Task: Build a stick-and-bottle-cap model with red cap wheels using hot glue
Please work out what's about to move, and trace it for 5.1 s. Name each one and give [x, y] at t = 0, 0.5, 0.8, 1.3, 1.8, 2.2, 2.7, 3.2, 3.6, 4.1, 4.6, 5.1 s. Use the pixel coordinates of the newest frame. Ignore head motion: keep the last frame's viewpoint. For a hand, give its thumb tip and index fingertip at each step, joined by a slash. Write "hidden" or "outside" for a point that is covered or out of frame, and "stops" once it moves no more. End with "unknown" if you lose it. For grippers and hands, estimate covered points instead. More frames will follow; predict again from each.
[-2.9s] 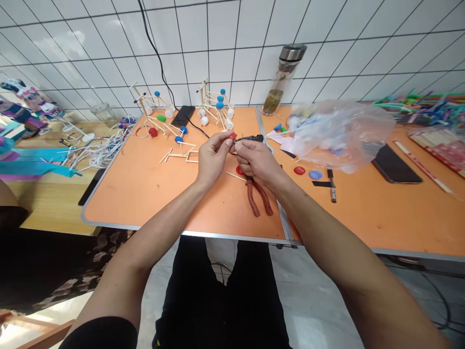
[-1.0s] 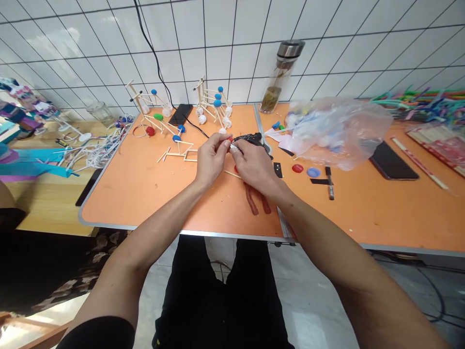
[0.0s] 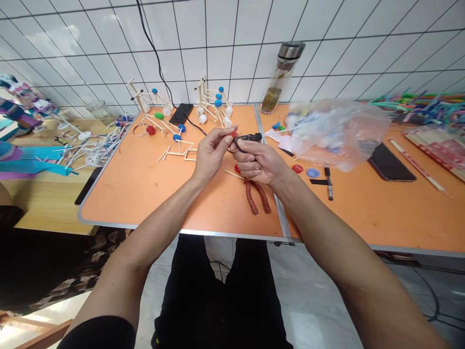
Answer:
red bottle cap: [233, 135] [233, 138] [233, 136] [223, 135] [224, 136] [221, 138] [222, 140] [223, 141] [225, 141] [227, 141] [228, 141] [231, 139]
left hand: [236, 135]/[236, 132] [236, 136]/[234, 136] [237, 135]/[233, 136] [219, 130]/[221, 132] [218, 135]/[223, 127] [217, 136]/[222, 130] [218, 136]/[223, 135] [220, 136]/[224, 136] [221, 136]/[225, 136] [223, 137]/[228, 137] [224, 138]/[229, 138] [233, 138]/[233, 137]
right hand: [234, 139]/[236, 149] [232, 145]/[233, 153] [234, 143]/[235, 153] [232, 150]/[231, 149] [238, 142]/[235, 138] [235, 150]/[234, 142] [232, 154]/[236, 147] [234, 153]/[236, 150] [233, 152]/[236, 148] [235, 152]/[237, 148] [235, 152]/[237, 150] [236, 150]/[236, 152]

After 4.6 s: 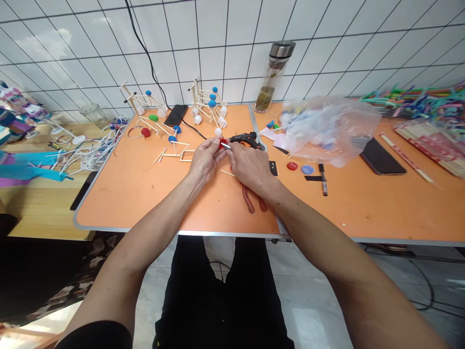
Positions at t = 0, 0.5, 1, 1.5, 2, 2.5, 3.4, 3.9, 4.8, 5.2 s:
red bottle cap: [222, 142] [225, 139] [226, 137] [227, 137] [223, 139] [227, 133] [224, 136] [227, 136] [225, 138] [225, 141]
left hand: [218, 139]/[222, 139] [226, 139]/[226, 137] [227, 137]/[227, 135] [228, 138]/[229, 134] [226, 136]/[224, 139] [226, 134]/[230, 129] [225, 136]/[227, 133] [229, 137]/[228, 134] [228, 137]/[227, 137] [229, 139]/[225, 142]
right hand: [229, 152]/[232, 150] [230, 150]/[230, 152] [227, 147]/[226, 154] [226, 145]/[227, 154] [228, 150]/[230, 150] [225, 140]/[228, 151] [221, 143]/[226, 151] [226, 143]/[228, 153] [224, 143]/[229, 153] [226, 150]/[226, 155]

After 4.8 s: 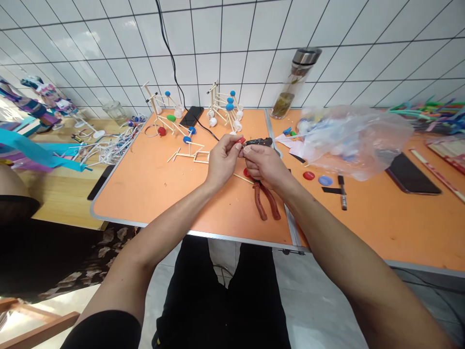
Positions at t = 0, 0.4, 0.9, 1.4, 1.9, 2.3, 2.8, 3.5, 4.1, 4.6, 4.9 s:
left hand: [246, 141]/[244, 140] [247, 143]/[241, 145] [245, 144]/[239, 148] [247, 139]/[243, 140] [248, 142]/[243, 142] [245, 144]/[239, 151] [246, 139]/[242, 142] stops
right hand: [242, 147]/[245, 156] [241, 153]/[240, 159] [241, 157]/[240, 158] [242, 146]/[245, 155] [242, 147]/[244, 158] [241, 158]/[240, 159] [240, 146]/[245, 156] stops

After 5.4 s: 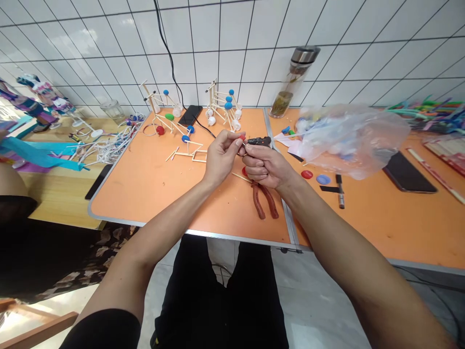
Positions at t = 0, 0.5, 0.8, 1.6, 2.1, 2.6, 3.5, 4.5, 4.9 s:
left hand: [246, 135]/[242, 139] [245, 140]/[239, 145] [246, 138]/[241, 139] [245, 137]/[241, 141] [248, 141]/[241, 145] [245, 143]/[239, 150] [248, 143]/[243, 144] [249, 137]/[244, 141] [249, 140]/[241, 146]
right hand: [239, 146]/[240, 157] [239, 152]/[240, 159] [243, 141]/[246, 154] [238, 146]/[247, 157] [239, 150]/[242, 158] [243, 155]/[243, 156] [241, 148]/[243, 158] [242, 144]/[245, 154] [241, 152]/[242, 158]

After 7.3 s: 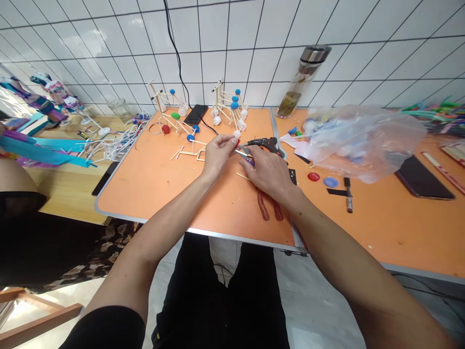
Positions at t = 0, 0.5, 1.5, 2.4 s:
small purple-handled scissors: [246, 155] [253, 152] [255, 155] [261, 149]
left hand: [238, 137]/[236, 139] [248, 145]/[241, 151] [251, 150]/[243, 153] [242, 142]/[241, 143]
right hand: [244, 161]/[245, 152] [243, 158]/[243, 151] [249, 158]/[244, 152] [253, 150]/[252, 144]

